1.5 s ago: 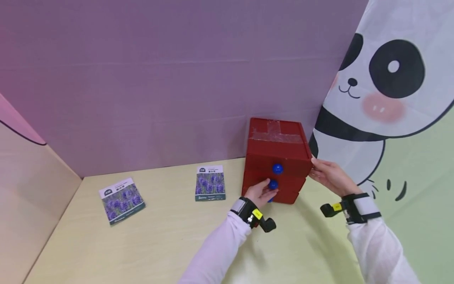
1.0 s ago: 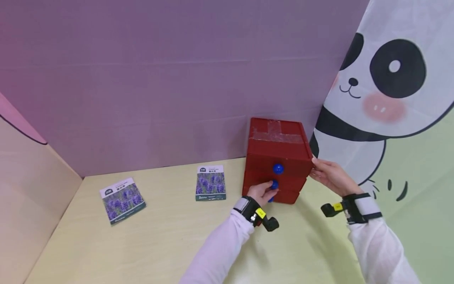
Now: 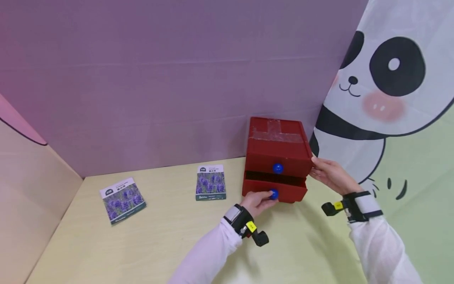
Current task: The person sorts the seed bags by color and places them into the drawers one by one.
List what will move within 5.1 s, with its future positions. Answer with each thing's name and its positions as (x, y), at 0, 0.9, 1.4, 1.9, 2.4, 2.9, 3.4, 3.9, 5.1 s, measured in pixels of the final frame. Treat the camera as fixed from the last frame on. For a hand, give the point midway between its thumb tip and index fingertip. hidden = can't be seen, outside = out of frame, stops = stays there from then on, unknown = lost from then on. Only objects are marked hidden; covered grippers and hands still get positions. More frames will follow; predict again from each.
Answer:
red drawer with blue knob: (275, 187) (275, 193) (276, 198) (276, 202) stops
left hand: (273, 193) (273, 205) (275, 218) (276, 224) (276, 229) (273, 227) (266, 216) (243, 184) (210, 177)

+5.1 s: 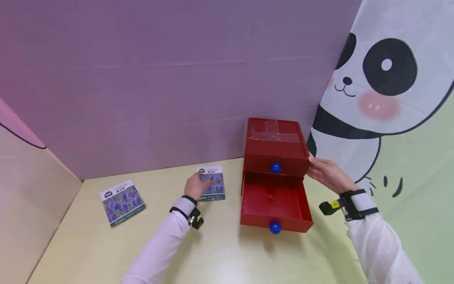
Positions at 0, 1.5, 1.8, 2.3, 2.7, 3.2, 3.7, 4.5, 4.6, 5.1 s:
lavender seed packet: (211, 183) (210, 183) (210, 183) (210, 183) (206, 182) (205, 180) (204, 175) (203, 160) (205, 159) (211, 163)
left hand: (209, 178) (202, 190) (202, 192) (202, 195) (198, 191) (196, 189) unknown

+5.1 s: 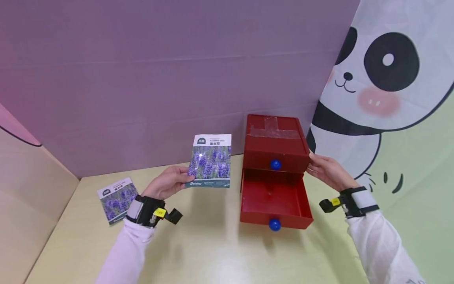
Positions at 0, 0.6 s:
lavender seed packet: (210, 161) (223, 179)
left hand: (196, 177) (204, 190)

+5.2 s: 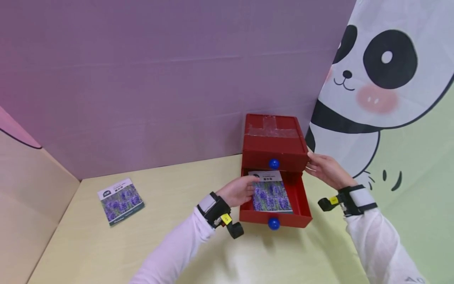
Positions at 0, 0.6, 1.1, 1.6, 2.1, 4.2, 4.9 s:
left hand: (261, 180) (245, 164) (217, 159) (194, 165) (166, 174) (115, 210) (117, 212)

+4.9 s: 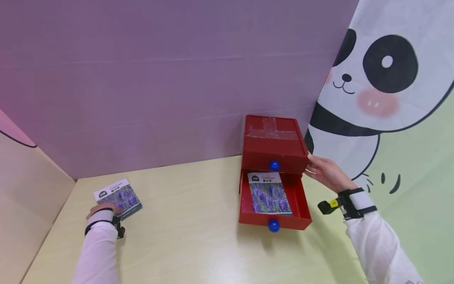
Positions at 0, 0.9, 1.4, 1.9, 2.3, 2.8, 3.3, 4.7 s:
lavender seed packet: (118, 201) (115, 200) (116, 196) (122, 182) (130, 171) (141, 157) (158, 146) (228, 164)
left hand: (113, 213) (112, 212) (112, 207) (119, 194) (127, 181) (137, 170) (151, 161) (211, 174)

